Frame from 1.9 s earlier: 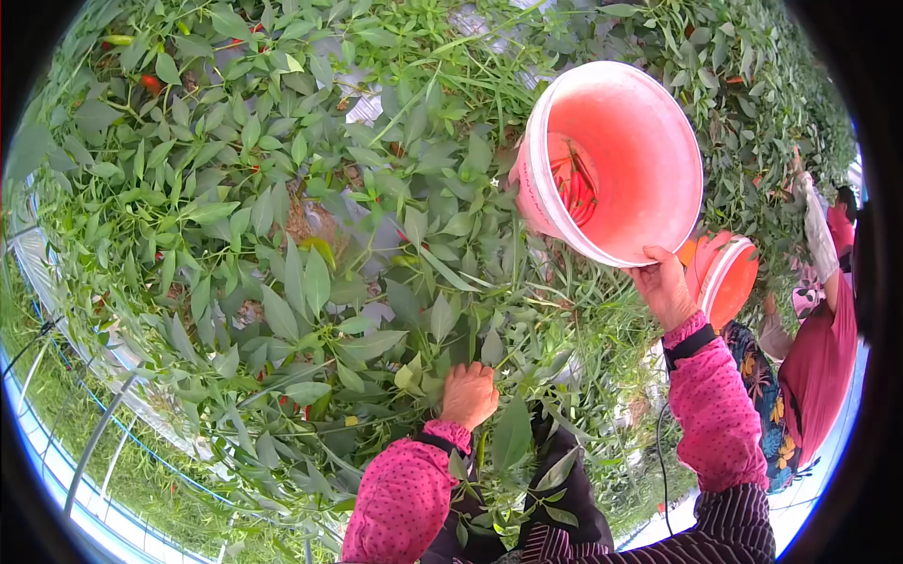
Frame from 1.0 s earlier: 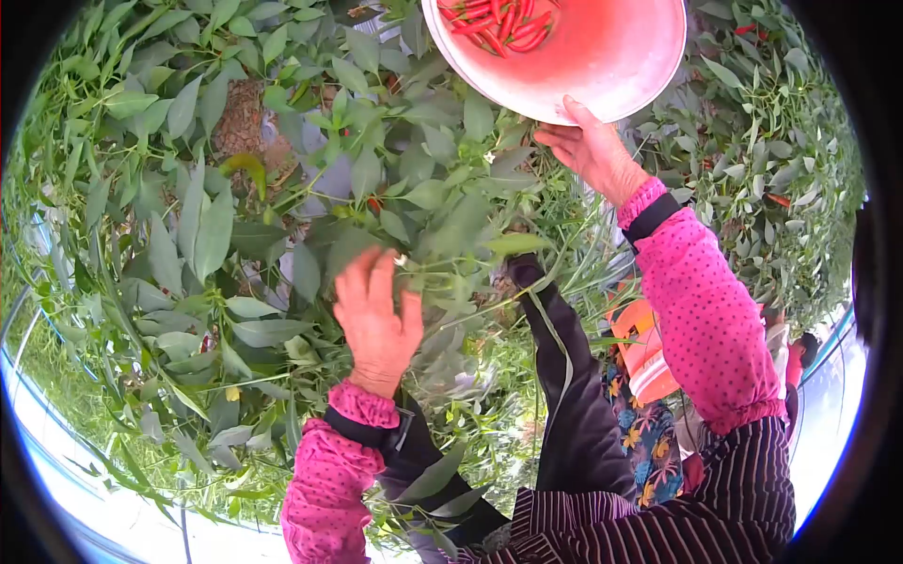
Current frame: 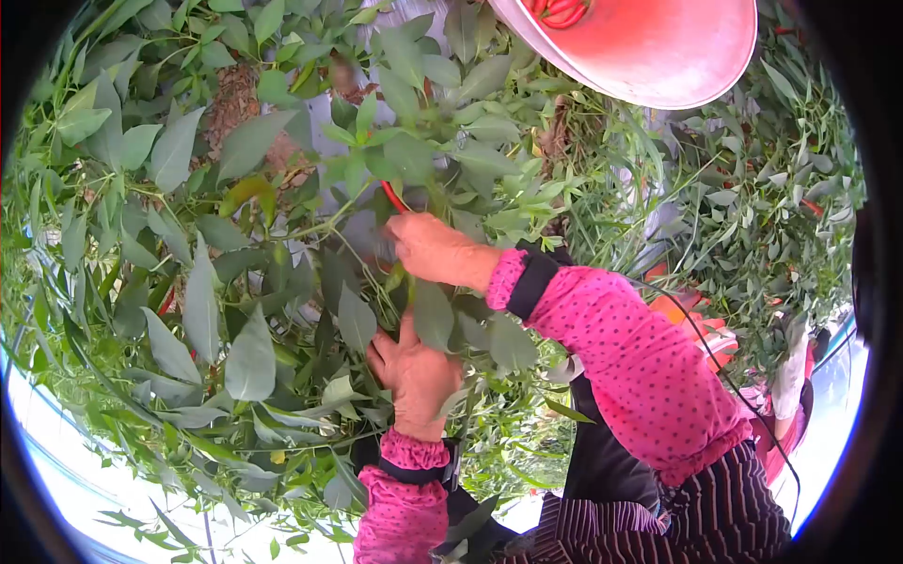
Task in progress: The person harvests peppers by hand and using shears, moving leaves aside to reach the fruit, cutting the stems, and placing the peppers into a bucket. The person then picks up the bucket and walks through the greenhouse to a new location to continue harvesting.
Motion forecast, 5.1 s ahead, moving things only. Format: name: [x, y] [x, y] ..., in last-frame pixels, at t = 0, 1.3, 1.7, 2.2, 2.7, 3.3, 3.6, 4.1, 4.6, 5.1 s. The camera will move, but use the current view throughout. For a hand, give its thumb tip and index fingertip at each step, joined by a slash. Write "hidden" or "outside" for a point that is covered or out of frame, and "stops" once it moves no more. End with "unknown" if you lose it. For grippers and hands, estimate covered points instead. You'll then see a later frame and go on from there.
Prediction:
red chili peppers: [395, 197] [542, 180] [623, 182] [411, 245] [395, 213] [365, 192] [421, 216] [613, 148] hidden hidden
left hand: [448, 355]/[435, 314] [459, 338]/[449, 283] [452, 342]/[436, 290] [462, 343]/[442, 290] [468, 341]/[448, 293] [471, 337]/[452, 288] [470, 334]/[453, 287] [470, 327]/[452, 292] [472, 325]/[458, 320] [487, 335]/[471, 292]
right hand: [404, 245]/[396, 238] [504, 189]/[501, 198] [598, 173]/[592, 184] [440, 246]/[431, 223] [412, 197]/[404, 171] [409, 193]/[395, 175] [456, 214]/[442, 201] [601, 191]/[579, 149] [634, 136]/[595, 139] [454, 300]/[445, 286]

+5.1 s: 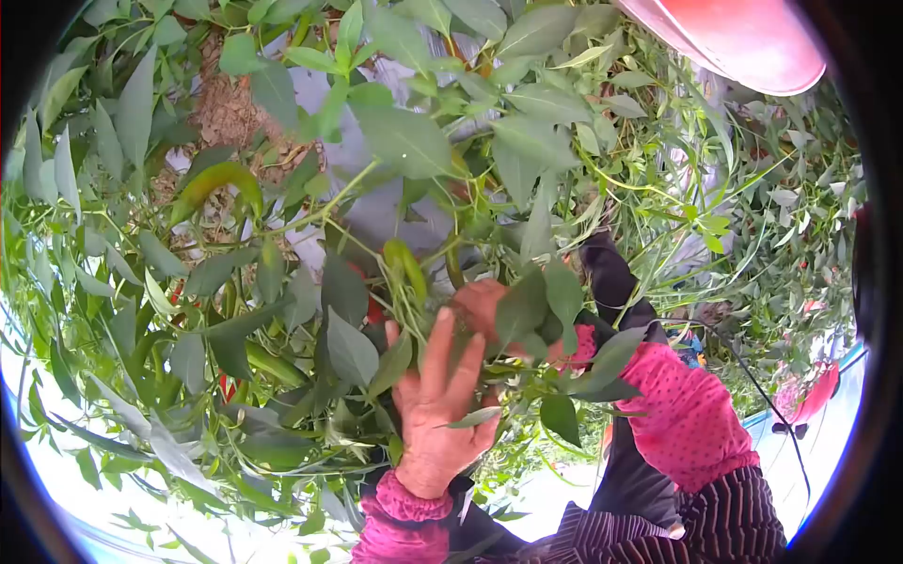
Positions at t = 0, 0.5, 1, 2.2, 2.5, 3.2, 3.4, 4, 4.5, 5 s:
red chili peppers: hidden hidden hidden [198, 408] [198, 408] [198, 408] [198, 408] [198, 408] [203, 387] [210, 367]
left hand: [491, 392]/[478, 339] [504, 421]/[493, 376] [447, 448]/[454, 420] [267, 448]/[263, 430] [291, 472]/[264, 446] [238, 424]/[245, 422] [266, 397]/[268, 380] [274, 381]/[266, 363] [253, 404]/[247, 396] [186, 426]/[181, 421]
right hand: [466, 319]/[457, 301] [568, 182]/[551, 182] [335, 506]/[313, 468] [256, 511]/[249, 506] [239, 454]/[233, 439] [288, 484]/[279, 464] [287, 482]/[279, 461] [284, 480]/[277, 460] [285, 478]/[281, 463] [288, 474]/[285, 459]

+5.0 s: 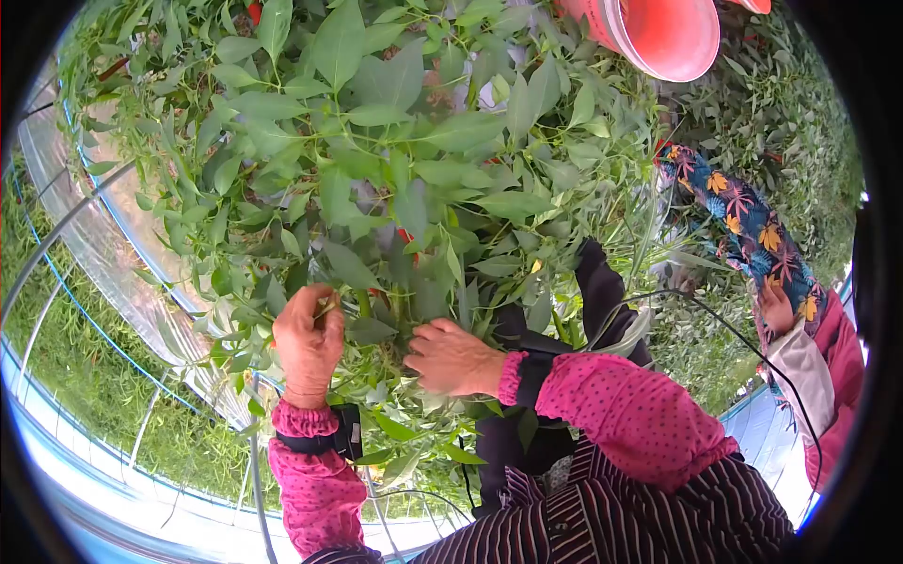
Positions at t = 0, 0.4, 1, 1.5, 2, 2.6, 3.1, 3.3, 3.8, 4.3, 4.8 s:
red chili peppers: [334, 267] [336, 254] [311, 278] [328, 317] [498, 353] [635, 344] hidden hidden hidden hidden hidden
left hand: [332, 305]/[328, 296] [416, 261]/[417, 245] [398, 295]/[390, 271] [428, 305]/[413, 296] [480, 285]/[486, 292] [672, 279]/[648, 257] [497, 343]/[471, 316] [437, 359]/[406, 340] [228, 322]/[217, 297] [251, 223]/[232, 204] [292, 236]/[269, 218]
right hand: [427, 379]/[420, 363] [434, 384]/[419, 362] [430, 379]/[423, 361] [427, 366]/[427, 349] [484, 336]/[477, 319] [634, 363]/[603, 369] [709, 238]/[685, 247] [592, 348]/[582, 350] [555, 372]/[553, 374] [546, 368]/[545, 371] [525, 370]/[523, 374]

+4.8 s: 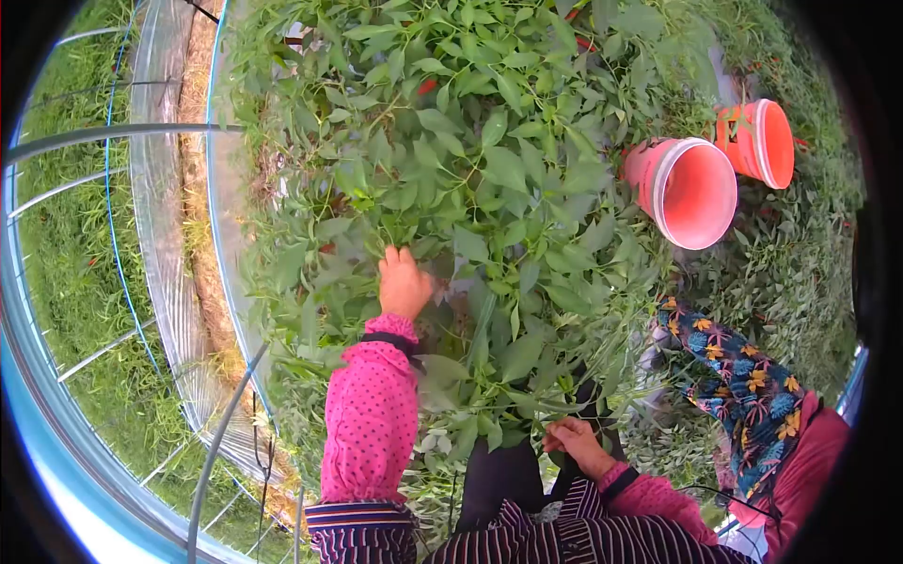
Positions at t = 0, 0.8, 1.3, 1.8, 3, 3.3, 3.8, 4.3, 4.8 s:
left hand: [418, 273]/[405, 251] [439, 372]/[433, 344] [419, 413]/[414, 395] [430, 379]/[424, 372] [293, 161]/[296, 169] [300, 28]/[308, 35] outside [451, 30]/[458, 36] [483, 141]/[484, 142]
right hand: [552, 427]/[547, 431] [512, 465]/[502, 463] [475, 488]/[474, 481] [543, 228]/[544, 251] [642, 28]/[635, 49] [591, 6]/[587, 23] outside [443, 34]/[432, 44] [545, 119]/[538, 122]

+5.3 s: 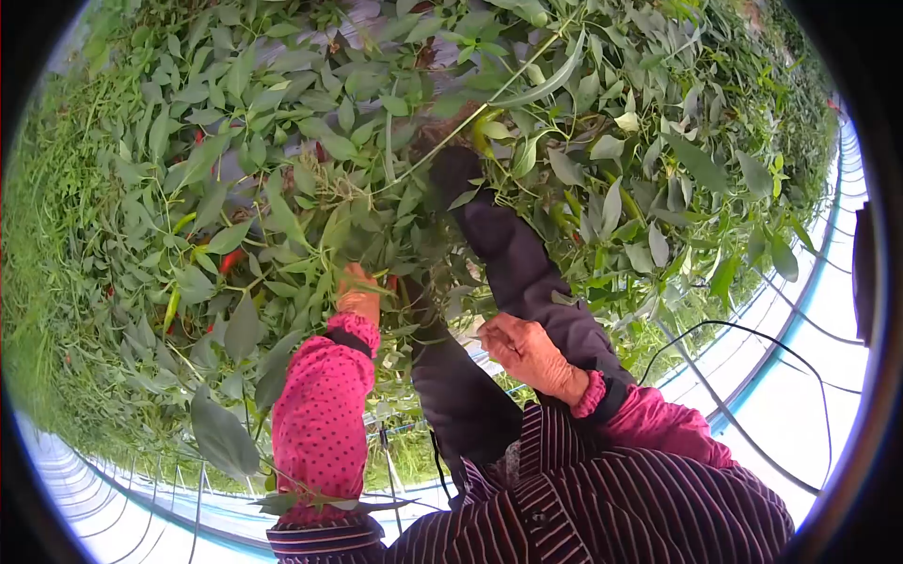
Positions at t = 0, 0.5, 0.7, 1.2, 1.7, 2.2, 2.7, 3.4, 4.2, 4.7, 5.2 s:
long red chili pepper: [391, 286] hidden hidden hidden [445, 290] [429, 387] [396, 556] [389, 520] hidden hidden hidden
left hand: [361, 291]/[359, 276] [340, 332]/[335, 324] [345, 347]/[334, 342] [356, 367]/[347, 363] [375, 396]/[362, 396] [375, 404]/[367, 384] outside/[414, 563] [392, 543]/[380, 541] [390, 525]/[380, 513] unknown
right hand: [491, 343]/[488, 334] [428, 303]/[431, 300] [415, 316]/[416, 313] [404, 320]/[398, 314] [422, 331]/[423, 326] [401, 347]/[406, 339] outside [405, 546]/[406, 533] [482, 522]/[484, 502] unknown

